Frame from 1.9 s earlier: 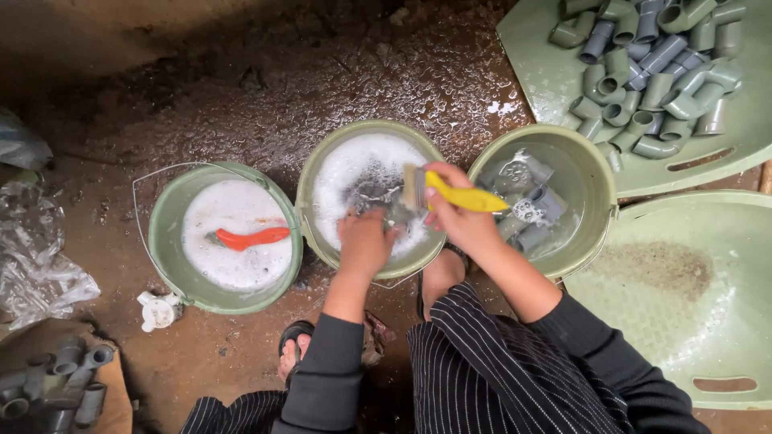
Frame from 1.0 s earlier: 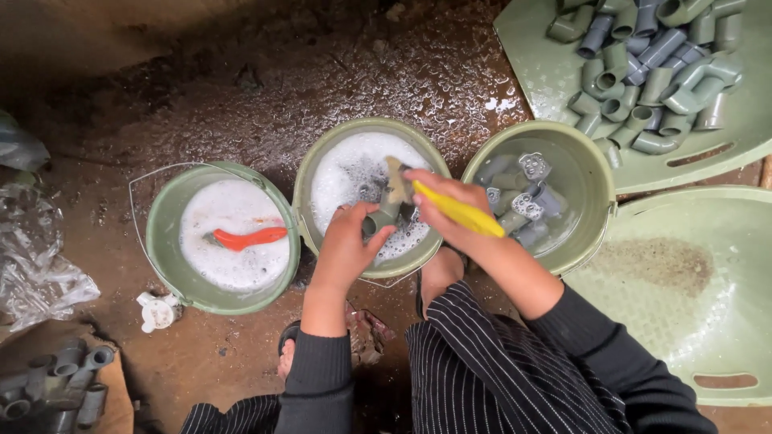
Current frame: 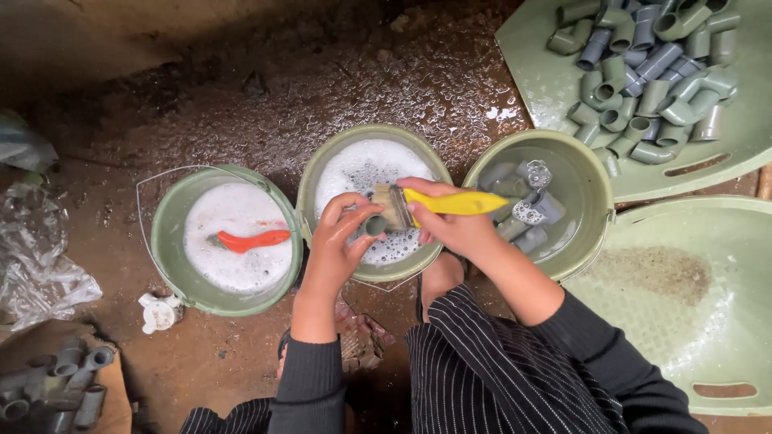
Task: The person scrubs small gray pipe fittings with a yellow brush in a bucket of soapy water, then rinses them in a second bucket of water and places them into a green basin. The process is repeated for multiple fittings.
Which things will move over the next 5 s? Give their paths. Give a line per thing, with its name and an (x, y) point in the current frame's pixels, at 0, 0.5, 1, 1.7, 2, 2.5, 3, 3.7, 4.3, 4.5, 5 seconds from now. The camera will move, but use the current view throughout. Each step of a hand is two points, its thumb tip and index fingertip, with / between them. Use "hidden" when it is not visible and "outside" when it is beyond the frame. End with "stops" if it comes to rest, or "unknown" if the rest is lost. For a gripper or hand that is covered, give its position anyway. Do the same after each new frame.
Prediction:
yellow-handled brush: (434, 205) (421, 195) (389, 214) (448, 185) (455, 191) (412, 232) (473, 221) (395, 228) (417, 204) (431, 199) (422, 220)
gray-green pipe elbow: (374, 223) (337, 206) (336, 200) (379, 190) (385, 205) (358, 200) (401, 200) hidden hidden hidden hidden
gray-green pipe elbow: hidden hidden hidden hidden hidden hidden hidden hidden (367, 212) (377, 210) (349, 207)
left hand: (381, 233)/(381, 208) (324, 202)/(328, 178) (328, 203)/(332, 190) (389, 202)/(379, 174) (388, 216)/(381, 197) (340, 194)/(370, 189) (409, 201)/(412, 196) (401, 227)/(397, 218) (350, 182)/(339, 181) (360, 181)/(361, 171) (317, 195)/(338, 178)
right hand: (411, 209)/(399, 183) (405, 200)/(396, 176) (372, 218)/(362, 192) (424, 180)/(425, 152) (436, 183)/(433, 151) (382, 232)/(376, 209) (427, 212)/(428, 188) (374, 186)/(390, 178) (379, 207)/(381, 194) (385, 201)/(383, 185) (371, 225)/(369, 208)

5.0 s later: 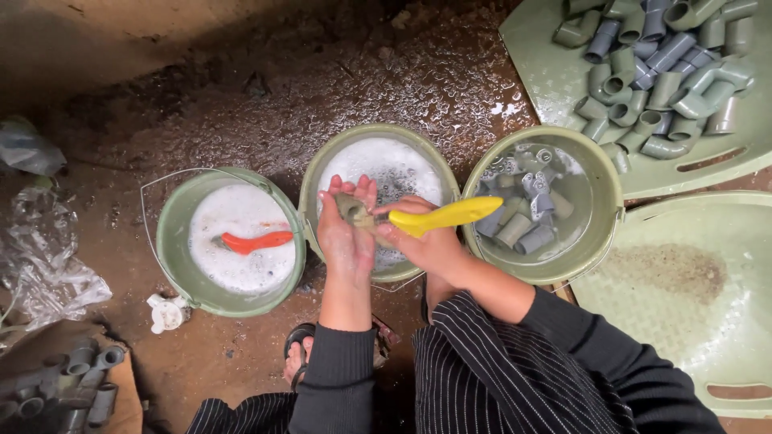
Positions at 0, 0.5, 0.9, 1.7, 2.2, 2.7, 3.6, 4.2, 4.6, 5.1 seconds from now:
yellow-handled brush: (425, 222) (460, 205) (444, 218) (422, 212) (437, 232) (528, 185) (470, 188) (410, 245) (415, 219) (410, 259)
gray-green pipe elbow: (351, 209) (367, 210) (364, 196) (362, 220) (368, 224) hidden hidden hidden hidden hidden
blue-gray pipe fitting: hidden hidden hidden hidden hidden hidden (395, 209) (378, 200) (359, 207) (374, 203)
left hand: (319, 197)/(340, 180) (358, 210)/(359, 189) (352, 198)/(360, 190) (347, 207)/(362, 206) (354, 206)/(370, 219) (468, 241)/(467, 210) (405, 229)/(386, 188) (354, 215)/(377, 202) (321, 203)/(384, 188) (344, 197)/(388, 187)
right hand: (373, 228)/(371, 211) (404, 192)/(409, 170) (400, 198)/(396, 177) (388, 206)/(381, 193) (386, 227)/(379, 209) (454, 161)/(459, 137) (427, 182)/(422, 159) (384, 210)/(379, 190) (388, 205)/(384, 184) (378, 222)/(368, 217)

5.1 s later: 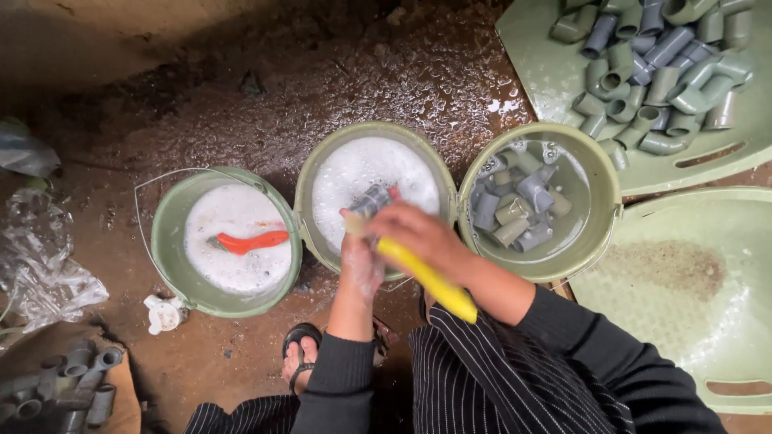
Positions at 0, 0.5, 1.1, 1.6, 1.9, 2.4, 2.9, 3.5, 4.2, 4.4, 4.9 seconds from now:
yellow-handled brush: (407, 259) (442, 196) (427, 213) (422, 242) (418, 246) (502, 182) (561, 165) (526, 161) (451, 197) (435, 191) (449, 194)
blue-gray pipe fitting: (370, 203) (357, 219) (367, 229) (374, 218) (375, 216) (422, 220) (483, 225) hidden hidden hidden hidden
blue-gray pipe fitting: hidden hidden hidden hidden hidden hidden hidden hidden (372, 209) (371, 219) (392, 225)
left hand: (340, 197)/(384, 187) (382, 243)/(344, 186) (393, 241)/(365, 203) (396, 241)/(380, 202) (386, 237)/(377, 190) (392, 244)/(383, 245) (495, 237)/(459, 181) (395, 246)/(385, 245) (361, 207)/(367, 177) (370, 216)/(372, 188) (390, 239)/(379, 197)
right hand: (374, 222)/(364, 217) (418, 205)/(411, 191) (400, 223)/(386, 213) (388, 252)/(372, 244) (390, 258)/(377, 247) (447, 187)/(455, 161) (492, 167)/(501, 154) (477, 167)/(473, 151) (400, 206)/(406, 179) (387, 204)/(389, 176) (392, 190)/(395, 169)

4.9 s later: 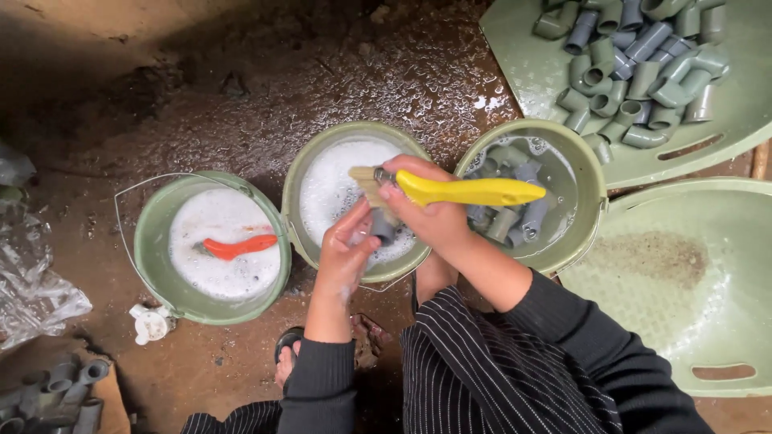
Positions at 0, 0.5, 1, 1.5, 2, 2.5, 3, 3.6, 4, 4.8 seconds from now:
yellow-handled brush: (439, 192) (430, 230) (406, 238) (403, 253) (414, 254) (477, 203) (533, 217) (428, 213) (473, 169) (468, 171)
blue-gray pipe fitting: (382, 224) (341, 209) (357, 224) (358, 217) (361, 225) (384, 221) (422, 204) (485, 175) stops
left hand: (382, 239)/(369, 197) (337, 233)/(350, 185) (352, 224)/(366, 207) (327, 212)/(368, 194) (340, 216)/(396, 199) (408, 229)/(381, 213) (471, 254)/(460, 212) (389, 238)/(382, 215) (397, 247)/(393, 221) (407, 241)/(392, 232)
right hand: (382, 189)/(384, 168) (381, 229)/(379, 215) (378, 227)/(365, 212) (375, 246)/(362, 231) (391, 232)/(384, 219) (424, 194)/(428, 172) (458, 193)/(477, 172) (401, 217)/(390, 197) (426, 172)/(428, 145) (421, 174)/(421, 148)

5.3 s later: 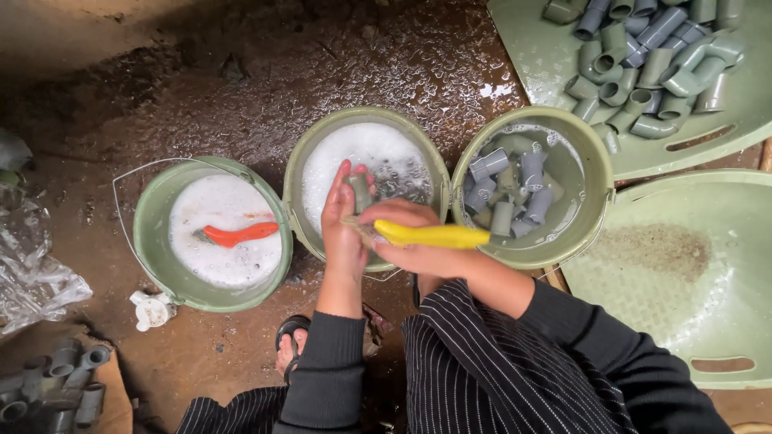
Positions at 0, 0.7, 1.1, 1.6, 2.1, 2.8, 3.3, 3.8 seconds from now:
yellow-handled brush: (410, 235) (420, 239) (427, 202) (422, 232) (423, 226) (413, 238) (423, 203) (438, 212)
gray-green pipe elbow: (359, 193) (357, 197) (360, 197) (359, 204) hidden hidden (377, 203) (365, 195)
left hand: (345, 185)/(347, 165) (330, 188)/(356, 178) (339, 185)/(355, 179) (357, 182)/(375, 186) (343, 189)/(371, 188) (342, 190)/(363, 192) (360, 180)/(388, 179) (351, 192)/(377, 185)
right hand: (370, 242)/(358, 217) (371, 237)/(363, 221) (386, 203)/(381, 183) (383, 223)/(373, 207) (368, 237)/(360, 214) (376, 235)/(359, 220) (385, 206)/(376, 179) (397, 193)/(395, 176)

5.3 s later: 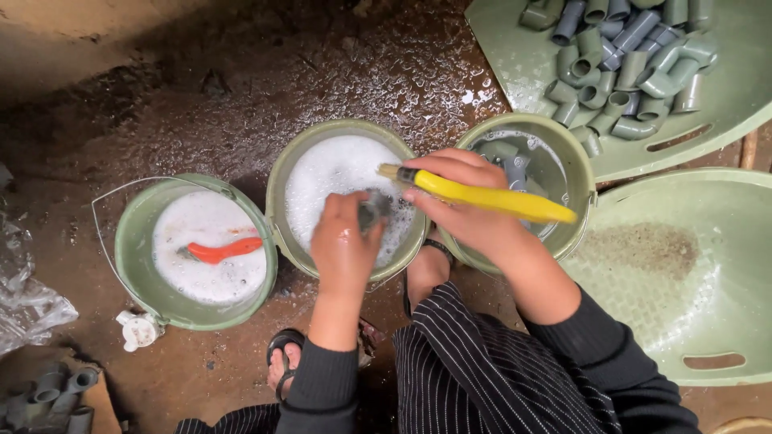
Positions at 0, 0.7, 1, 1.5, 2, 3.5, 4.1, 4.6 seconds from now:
yellow-handled brush: (464, 194) (384, 231) (397, 215) (406, 208) (430, 190) (418, 231) (413, 244) (428, 199)
gray-green pipe elbow: (372, 211) (494, 203) (494, 203) (494, 203) (494, 203) (494, 203) (494, 203) hidden
blue-gray pipe fitting: hidden hidden hidden (357, 226) (353, 222) (340, 222) (337, 218) hidden
left hand: (384, 223)/(367, 200) (375, 228)/(370, 213) (361, 241)/(360, 249) (353, 218)/(352, 195) (369, 237)/(358, 197) (315, 211)/(344, 195) (311, 213)/(343, 194) (377, 238)/(357, 221)
right hand: (403, 193)/(405, 167) (362, 232)/(346, 210) (375, 221)/(367, 199) (364, 219)/(358, 194) (383, 194)/(374, 170) (374, 230)/(369, 203) (366, 238)/(353, 224) (383, 201)/(382, 174)

